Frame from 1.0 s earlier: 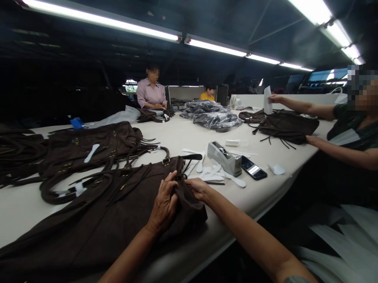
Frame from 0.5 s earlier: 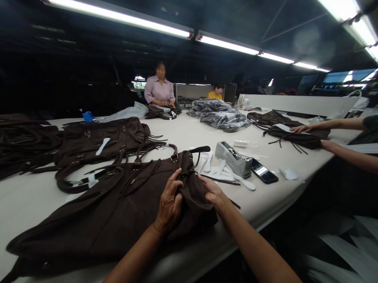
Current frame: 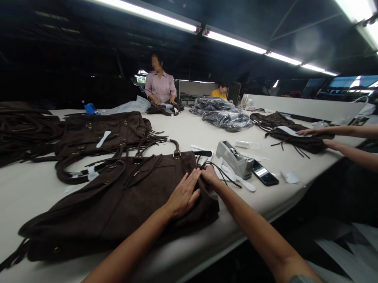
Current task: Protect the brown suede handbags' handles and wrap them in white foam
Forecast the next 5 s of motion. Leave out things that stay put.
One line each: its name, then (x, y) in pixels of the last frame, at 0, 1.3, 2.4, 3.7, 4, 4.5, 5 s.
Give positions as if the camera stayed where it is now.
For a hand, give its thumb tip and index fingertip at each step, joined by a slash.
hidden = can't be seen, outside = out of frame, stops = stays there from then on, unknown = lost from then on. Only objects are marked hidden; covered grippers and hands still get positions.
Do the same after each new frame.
brown suede handbag: (130, 200) (134, 199) (142, 195) (159, 198) (163, 197) (140, 214) (152, 203)
left hand: (200, 189)/(202, 172) (209, 220)/(213, 184) (208, 215)/(223, 186) (150, 206)/(142, 193) (150, 206)/(142, 194) (94, 216)/(97, 199) (70, 225)/(77, 220)
right hand: (196, 171)/(198, 171) (202, 188)/(203, 185) (215, 192)/(219, 186) (178, 183)/(168, 161) (81, 167)/(78, 157) (125, 183)/(119, 177) (120, 188)/(95, 180)

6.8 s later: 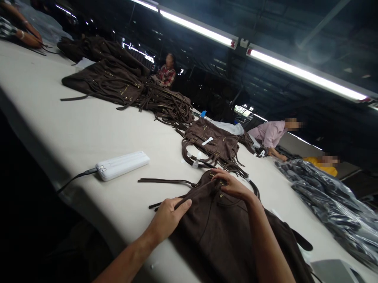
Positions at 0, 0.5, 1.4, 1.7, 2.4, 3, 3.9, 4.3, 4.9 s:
brown suede handbag: (236, 236) (235, 232) (235, 237) (239, 237) (235, 236) (236, 237) (234, 241) (242, 249) (236, 255)
left hand: (193, 198)/(191, 213) (187, 196)/(185, 211) (193, 201)/(188, 211) (194, 198)/(195, 195) (179, 210)/(185, 209) (179, 213)/(187, 214) (176, 212)/(186, 211) (177, 213)/(184, 211) (177, 223)/(182, 224)
right hand: (225, 188)/(212, 181) (214, 183)/(210, 185) (216, 185)/(213, 186) (209, 185)/(207, 185) (211, 173)/(208, 175) (210, 184)/(212, 182) (207, 176)/(208, 176) (219, 173)/(217, 176) (198, 181)/(198, 175)

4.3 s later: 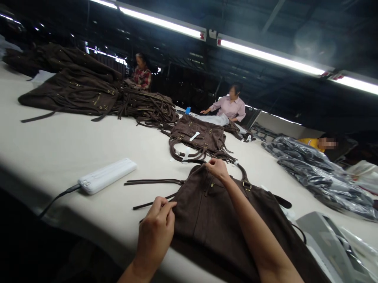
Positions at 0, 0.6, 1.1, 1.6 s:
brown suede handbag: (233, 224) (229, 231) (229, 221) (223, 220)
left hand: (168, 208)/(175, 205) (169, 217)/(175, 217) (222, 205)/(225, 195) (214, 221)/(216, 204)
right hand: (206, 164)/(206, 167) (189, 176)/(188, 170) (192, 178)/(190, 169) (253, 220)/(257, 204)

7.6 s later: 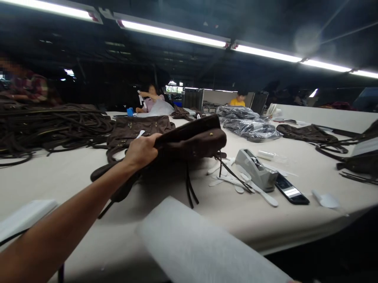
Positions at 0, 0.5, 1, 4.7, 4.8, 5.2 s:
brown suede handbag: (165, 149) (170, 141) (167, 147) (171, 206) (172, 209) (171, 205)
white foam strip: hidden (201, 217) (179, 214) (171, 161) (174, 178) (172, 178)
left hand: (156, 147)/(161, 137) (159, 132)/(160, 124) (154, 135)/(159, 125) (165, 234)/(174, 218) (165, 235)/(174, 219) (167, 226)/(178, 211)

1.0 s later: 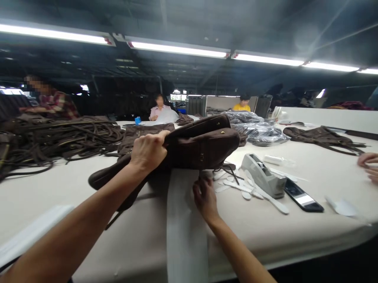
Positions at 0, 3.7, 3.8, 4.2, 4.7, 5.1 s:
brown suede handbag: (174, 153) (180, 212) (180, 215) (179, 211) (178, 210) (185, 208)
white foam strip: (187, 220) (178, 167) (181, 184) (179, 184) (181, 185) (183, 178)
left hand: (163, 143)/(167, 133) (174, 239)/(182, 224) (174, 241)/(182, 224) (175, 232)/(186, 217) (173, 238)/(188, 219) (191, 197)/(199, 194)
right hand: (193, 187)/(192, 182) (187, 173)/(187, 172) (193, 186)/(188, 186) (187, 193)/(190, 194) (190, 200)/(186, 193) (195, 198)/(189, 196)

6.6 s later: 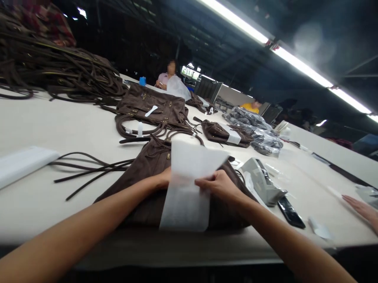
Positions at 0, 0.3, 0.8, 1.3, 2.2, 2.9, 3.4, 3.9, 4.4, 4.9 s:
white foam strip: (189, 185) (185, 187) (186, 186) (184, 186) (184, 185) (186, 189) (187, 190) (186, 200) (189, 187) (187, 191)
left hand: (189, 182)/(192, 178) (184, 161)/(182, 169) (181, 162)/(179, 166) (181, 162)/(180, 163) (187, 154)/(185, 154) (190, 165)/(184, 164) (189, 164)/(184, 164) (192, 183)/(186, 180) (189, 156)/(188, 161) (191, 162)/(185, 164)
right hand: (196, 184)/(199, 189) (191, 179)/(198, 183) (203, 169)/(203, 173) (200, 176)/(201, 175) (196, 181)/(202, 182) (199, 196)/(197, 196) (197, 192)/(196, 192) (225, 155)/(229, 162) (203, 187)/(203, 197) (199, 198)/(206, 186)

